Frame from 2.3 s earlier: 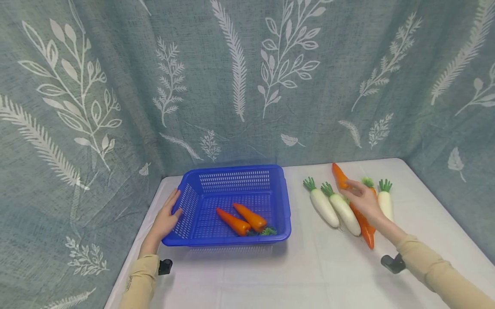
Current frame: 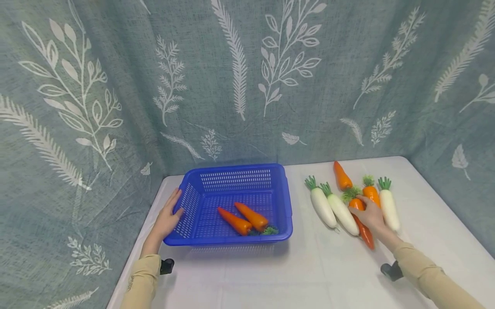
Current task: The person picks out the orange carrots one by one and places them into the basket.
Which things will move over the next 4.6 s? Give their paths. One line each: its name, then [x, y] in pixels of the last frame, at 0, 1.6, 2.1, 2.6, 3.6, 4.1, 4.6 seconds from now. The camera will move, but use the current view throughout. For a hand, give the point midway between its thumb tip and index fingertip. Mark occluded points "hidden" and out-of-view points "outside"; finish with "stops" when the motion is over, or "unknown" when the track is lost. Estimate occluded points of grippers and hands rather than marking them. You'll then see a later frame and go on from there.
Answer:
reddish-orange carrot with green top: [362, 221] [365, 217] [367, 214] [366, 211] [362, 207] [352, 208] [344, 205]
right hand: [341, 200] [346, 196] [349, 193] [349, 190] [346, 183] [337, 182] [330, 180]

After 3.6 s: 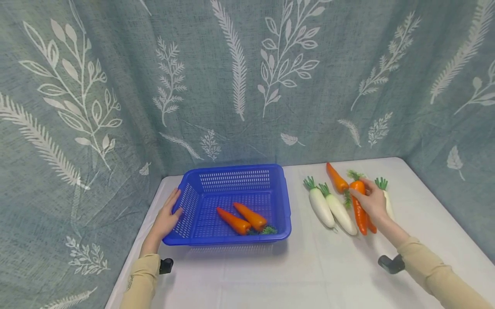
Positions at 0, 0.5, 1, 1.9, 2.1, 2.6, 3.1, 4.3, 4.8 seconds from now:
reddish-orange carrot with green top: [359, 206] [350, 207] [342, 204] [320, 200] [314, 200] [299, 199] [290, 198] [271, 203] [269, 205]
right hand: [344, 183] [335, 182] [328, 181] [307, 177] [301, 177] [287, 175] [278, 176] [259, 180] [252, 184]

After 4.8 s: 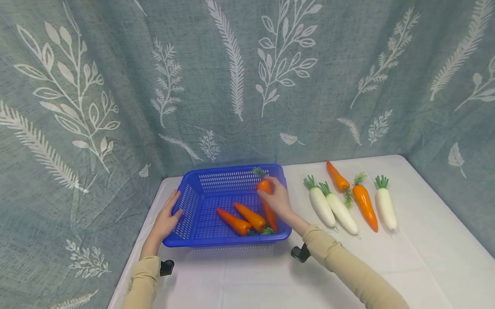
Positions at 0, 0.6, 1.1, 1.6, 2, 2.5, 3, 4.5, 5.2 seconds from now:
reddish-orange carrot with green top: [268, 205] [265, 212] [265, 214] [265, 215] [265, 217] [264, 215] stops
right hand: [252, 184] [247, 193] [248, 197] [247, 200] [246, 204] [246, 199] [246, 197] [242, 191] [243, 192]

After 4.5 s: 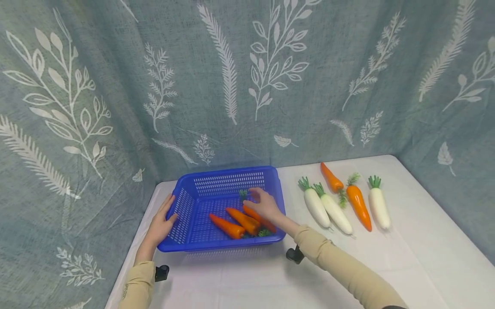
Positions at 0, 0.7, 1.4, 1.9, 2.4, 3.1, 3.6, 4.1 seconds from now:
right hand: [237, 195] [238, 196] [259, 192] [285, 189] [312, 188] [336, 190] [346, 192] [343, 193]

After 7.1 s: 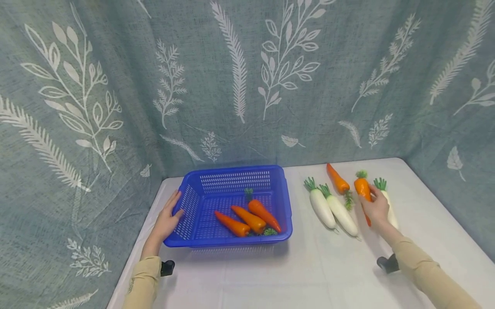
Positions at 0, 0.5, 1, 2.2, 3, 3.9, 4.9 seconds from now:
orange carrot with green top: [365, 199] [371, 190] [371, 189] [351, 190] [333, 191] [309, 192] [286, 199]
right hand: [353, 189] [360, 180] [361, 178] [340, 179] [322, 180] [297, 182] [274, 188]

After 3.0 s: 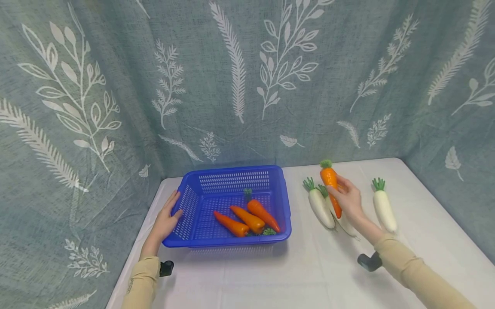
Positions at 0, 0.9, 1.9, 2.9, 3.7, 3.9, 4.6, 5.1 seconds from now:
orange carrot with green top: [332, 191] [308, 192] [285, 198] [265, 204] [247, 213] [244, 215] [245, 221] [242, 224]
right hand: [321, 180] [296, 181] [273, 188] [252, 192] [234, 204] [230, 208] [229, 215] [226, 218]

